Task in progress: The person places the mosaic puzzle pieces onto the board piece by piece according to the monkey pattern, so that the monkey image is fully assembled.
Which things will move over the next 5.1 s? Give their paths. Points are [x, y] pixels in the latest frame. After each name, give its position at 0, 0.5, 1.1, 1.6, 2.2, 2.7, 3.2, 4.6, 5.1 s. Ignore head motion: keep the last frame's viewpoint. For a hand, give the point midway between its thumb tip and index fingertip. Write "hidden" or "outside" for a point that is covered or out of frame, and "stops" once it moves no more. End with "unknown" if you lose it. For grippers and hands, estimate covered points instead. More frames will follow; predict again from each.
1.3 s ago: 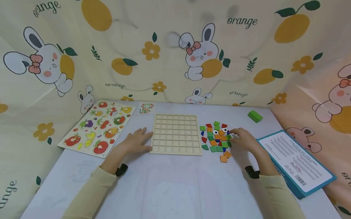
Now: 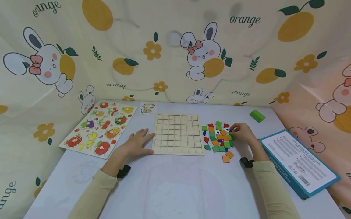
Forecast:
blue semicircle tile: [230, 131] [230, 130] [198, 127] [195, 128] stops
right hand: [233, 131] [232, 128] [202, 124] [197, 126] [200, 130] [200, 130] [226, 135] [228, 138] [225, 136]

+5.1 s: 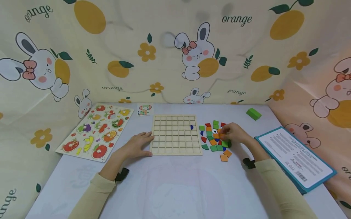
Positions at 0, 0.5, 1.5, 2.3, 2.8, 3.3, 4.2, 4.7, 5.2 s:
orange square tile: [221, 131] [193, 126] [187, 127] stops
red quarter-circle tile: [223, 124] [223, 124] [223, 124] [223, 124] [223, 124] [222, 124] [216, 117] [196, 119] [192, 120]
right hand: [223, 135] [196, 124] [190, 127] [228, 122] [227, 124] [227, 124] [217, 116] [198, 118] [195, 119]

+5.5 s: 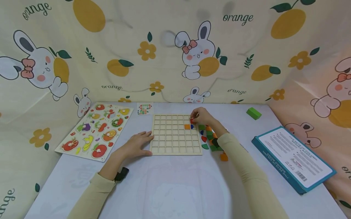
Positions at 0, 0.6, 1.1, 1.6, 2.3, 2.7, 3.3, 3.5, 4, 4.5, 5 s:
red quarter-circle tile: [208, 124] [208, 124] [208, 124] [208, 124] [208, 124] [208, 124] [208, 125] [208, 125] [208, 125] [208, 123] [197, 122]
right hand: [195, 120] [192, 118] [189, 120] [189, 121] [199, 116] [212, 121] [211, 124] [211, 124] [212, 124] [211, 124] [199, 123]

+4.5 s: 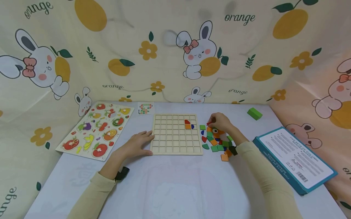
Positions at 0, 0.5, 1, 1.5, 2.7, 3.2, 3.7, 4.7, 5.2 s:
red quarter-circle tile: [209, 123] [198, 122] [189, 130] stops
right hand: [212, 124] [200, 123] [192, 130] [191, 130] [191, 136] [188, 140] [189, 141] [220, 149] [217, 150]

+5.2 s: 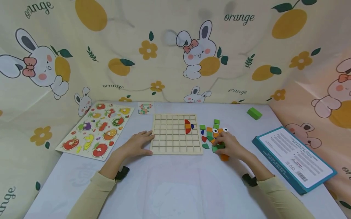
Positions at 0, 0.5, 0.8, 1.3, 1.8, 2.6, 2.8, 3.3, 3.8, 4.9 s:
green square tile: [214, 148] [215, 150] [210, 146] [187, 132] [181, 130] stops
right hand: [217, 150] [217, 151] [212, 147] [191, 131] [185, 128] [184, 130] [184, 131] [189, 130] [224, 126] [225, 126]

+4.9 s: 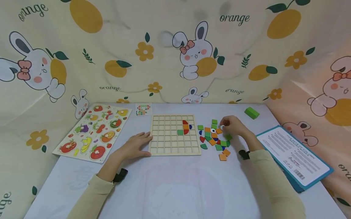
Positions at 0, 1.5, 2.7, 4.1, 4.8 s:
white round eye tile: [222, 127] [178, 126] stops
right hand: [223, 126] [181, 126] [182, 127] [227, 134] [230, 137]

